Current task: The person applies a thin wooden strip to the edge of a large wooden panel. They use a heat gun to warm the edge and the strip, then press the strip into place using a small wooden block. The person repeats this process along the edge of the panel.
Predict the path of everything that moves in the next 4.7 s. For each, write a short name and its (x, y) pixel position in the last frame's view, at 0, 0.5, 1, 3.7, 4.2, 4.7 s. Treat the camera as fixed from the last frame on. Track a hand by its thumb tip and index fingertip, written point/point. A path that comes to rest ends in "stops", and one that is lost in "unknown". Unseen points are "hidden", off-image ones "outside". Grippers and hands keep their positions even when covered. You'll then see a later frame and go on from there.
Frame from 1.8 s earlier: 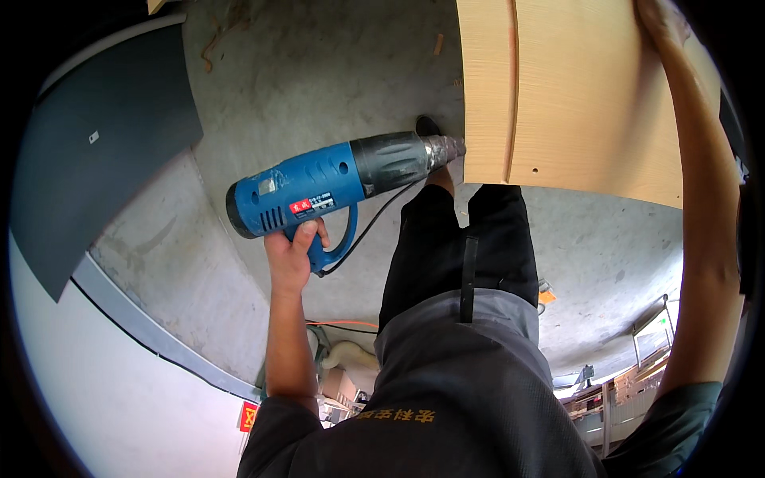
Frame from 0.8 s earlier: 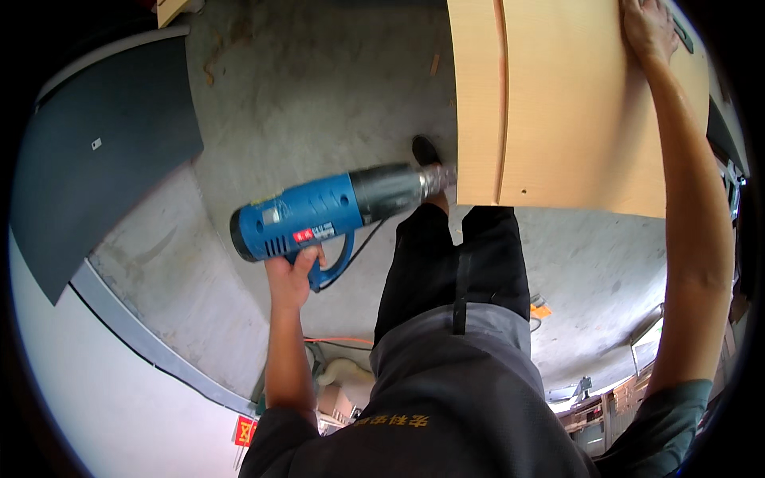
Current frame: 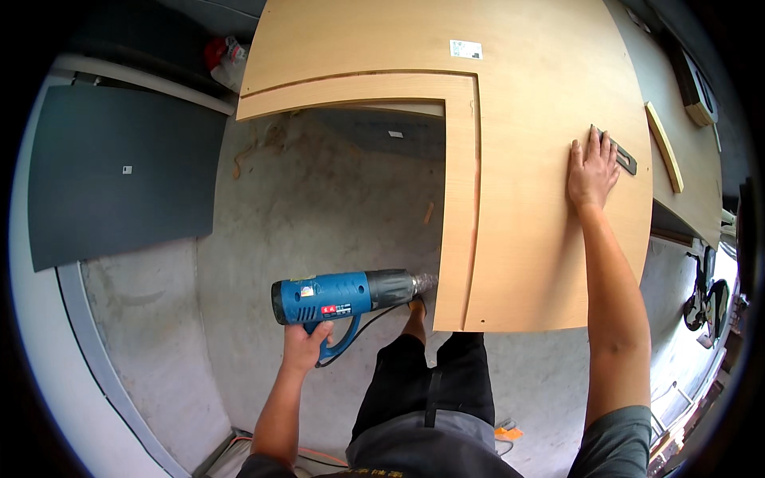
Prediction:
blue heat gun: (349, 295) (349, 315) (347, 292) (342, 293) (343, 328) (336, 318)
left hand: (329, 318)/(325, 310) (328, 333)/(324, 327) (329, 318)/(325, 311) (325, 315)/(317, 302) (325, 347)/(318, 338) (315, 340)/(320, 328)
right hand: (576, 142)/(596, 128) (562, 130)/(580, 116) (575, 146)/(595, 131) unknown

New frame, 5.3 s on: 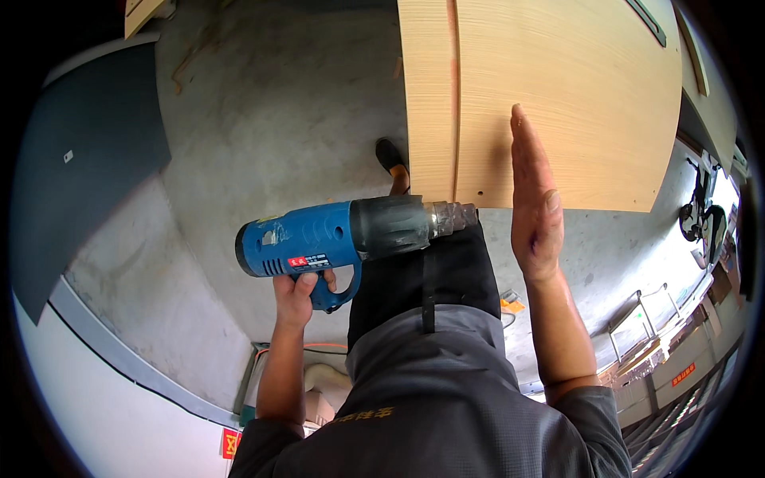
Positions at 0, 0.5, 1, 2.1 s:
blue heat gun: (344, 235) (349, 239) (348, 241) (334, 223)
right hand: (600, 185)/(546, 115) (560, 198)/(525, 119) (565, 213)/(526, 127) (563, 230)/(503, 155)

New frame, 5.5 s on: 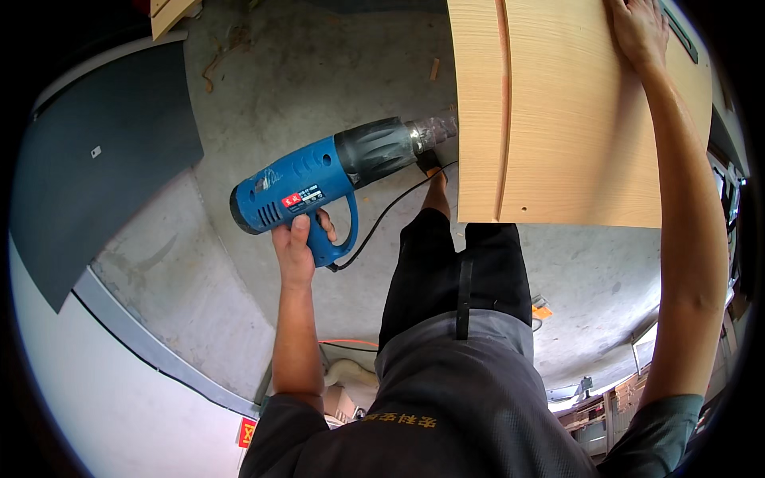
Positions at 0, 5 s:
blue heat gun: (330, 171) (330, 201)
left hand: (301, 213)/(310, 192) (272, 238)/(275, 225)

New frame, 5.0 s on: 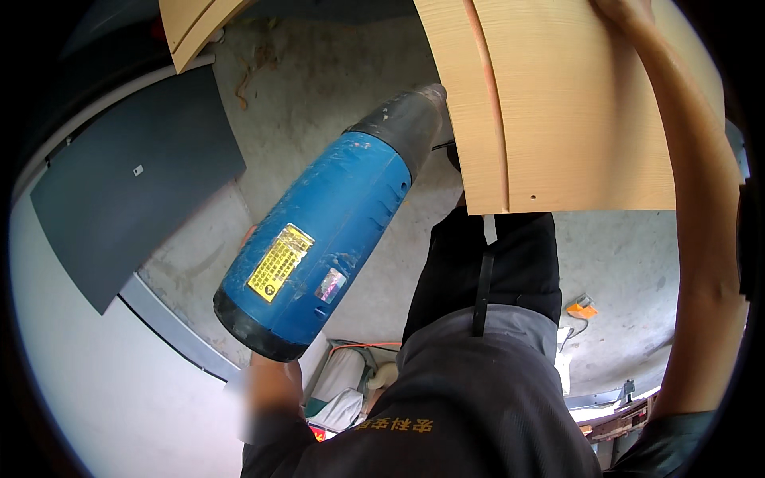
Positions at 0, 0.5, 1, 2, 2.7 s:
blue heat gun: (335, 213) (357, 262) (351, 267) hidden hidden
left hand: (282, 249)/(286, 237) (313, 276)/(307, 266) (318, 302)/(305, 279) unknown

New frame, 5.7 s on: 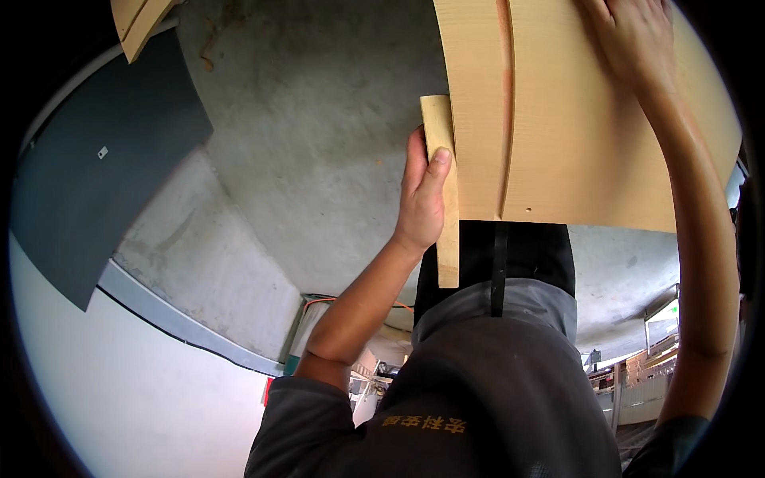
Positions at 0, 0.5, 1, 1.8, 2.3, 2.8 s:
long pale wooden block: (445, 191) (443, 166) (439, 113) (442, 171) (442, 149) (441, 138)
left hand: (441, 145)/(446, 123) (436, 118)/(442, 95) (426, 56)/(433, 38) (440, 124)/(446, 107) (436, 98)/(444, 84) (435, 87)/(440, 75)

